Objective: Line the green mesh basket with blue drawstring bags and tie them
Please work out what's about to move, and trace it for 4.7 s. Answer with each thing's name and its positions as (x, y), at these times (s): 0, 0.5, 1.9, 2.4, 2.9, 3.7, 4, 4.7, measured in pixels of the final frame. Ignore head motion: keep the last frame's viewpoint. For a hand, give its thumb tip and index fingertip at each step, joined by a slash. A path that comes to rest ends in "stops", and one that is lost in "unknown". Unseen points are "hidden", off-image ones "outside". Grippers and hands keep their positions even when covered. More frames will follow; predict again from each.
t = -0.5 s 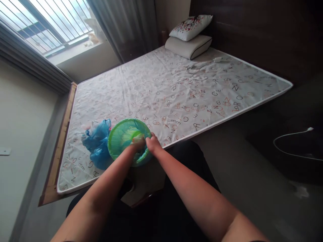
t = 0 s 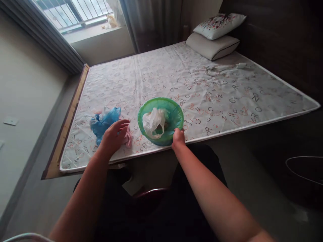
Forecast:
green mesh basket: (160, 122) (148, 127) (150, 133) (147, 131) (145, 128) (137, 125) (138, 128) (146, 111)
blue bag with red drawstring: (163, 123) (150, 128) (146, 133) (150, 131) (150, 128) (143, 125) (142, 128) (142, 130)
white and orange plastic bag of trash: (154, 123) (143, 129) (141, 134) (144, 133) (145, 133) (139, 129) (140, 133) (139, 135)
left hand: (127, 128)/(129, 122) (127, 138)/(129, 136) unknown
right hand: (175, 129)/(173, 126) (165, 130)/(164, 128) (150, 117)/(151, 117) (161, 132)/(162, 131) (171, 118)/(174, 113) (169, 114)/(175, 110) (160, 118)/(163, 113) (150, 123)/(152, 118)

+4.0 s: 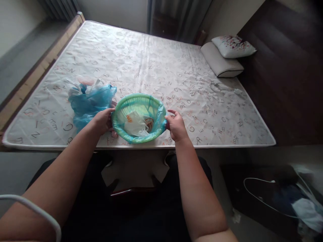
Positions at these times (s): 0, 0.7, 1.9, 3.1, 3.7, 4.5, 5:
green mesh basket: (139, 119) (156, 102) stops
blue bag with red drawstring: (140, 120) (140, 122) (153, 123) (140, 112) (135, 106) (146, 106) (144, 107)
white and orange plastic bag of trash: (137, 124) (136, 127) (149, 116) (148, 115) hidden hidden hidden
left hand: (117, 110)/(115, 113) (119, 113)/(116, 117) (134, 119)/(133, 121) unknown
right hand: (165, 115)/(168, 111) (154, 118)/(156, 112) (128, 131)/(128, 121) (171, 112)/(175, 106) (167, 109)/(167, 109) (147, 105)/(149, 111) (144, 102)/(147, 104)

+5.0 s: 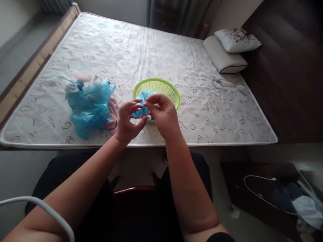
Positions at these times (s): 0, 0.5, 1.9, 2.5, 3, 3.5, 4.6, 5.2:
blue bag with red drawstring: (144, 105) (147, 106) (203, 97) (162, 104) (153, 105) (153, 105) (156, 106) (154, 109)
left hand: (148, 118)/(140, 103) (149, 113)/(146, 114) unknown
right hand: (143, 99)/(147, 101) (161, 81)/(160, 79) unknown

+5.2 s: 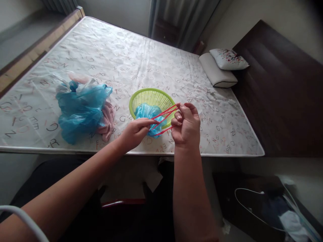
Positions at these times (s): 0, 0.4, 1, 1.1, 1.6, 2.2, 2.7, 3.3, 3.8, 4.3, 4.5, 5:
left hand: (150, 127)/(160, 126) (160, 137)/(154, 136) (157, 131)/(152, 138) (157, 131)/(152, 138) (151, 119)/(149, 126) (144, 113)/(146, 117) (150, 118)/(150, 123) (143, 115)/(146, 119) (138, 121)/(142, 127) (145, 131)/(149, 134) (145, 124)/(148, 130) (144, 116)/(143, 120)
right hand: (180, 104)/(184, 105) (162, 108)/(166, 103) (173, 108)/(170, 107) (162, 115)/(159, 108) (157, 120)/(161, 125) (148, 133)/(152, 138) (150, 125)/(148, 114) (148, 126)/(147, 128) (143, 122)/(139, 125) (149, 111)/(148, 118) (158, 108)/(159, 117) (188, 101)/(180, 108)

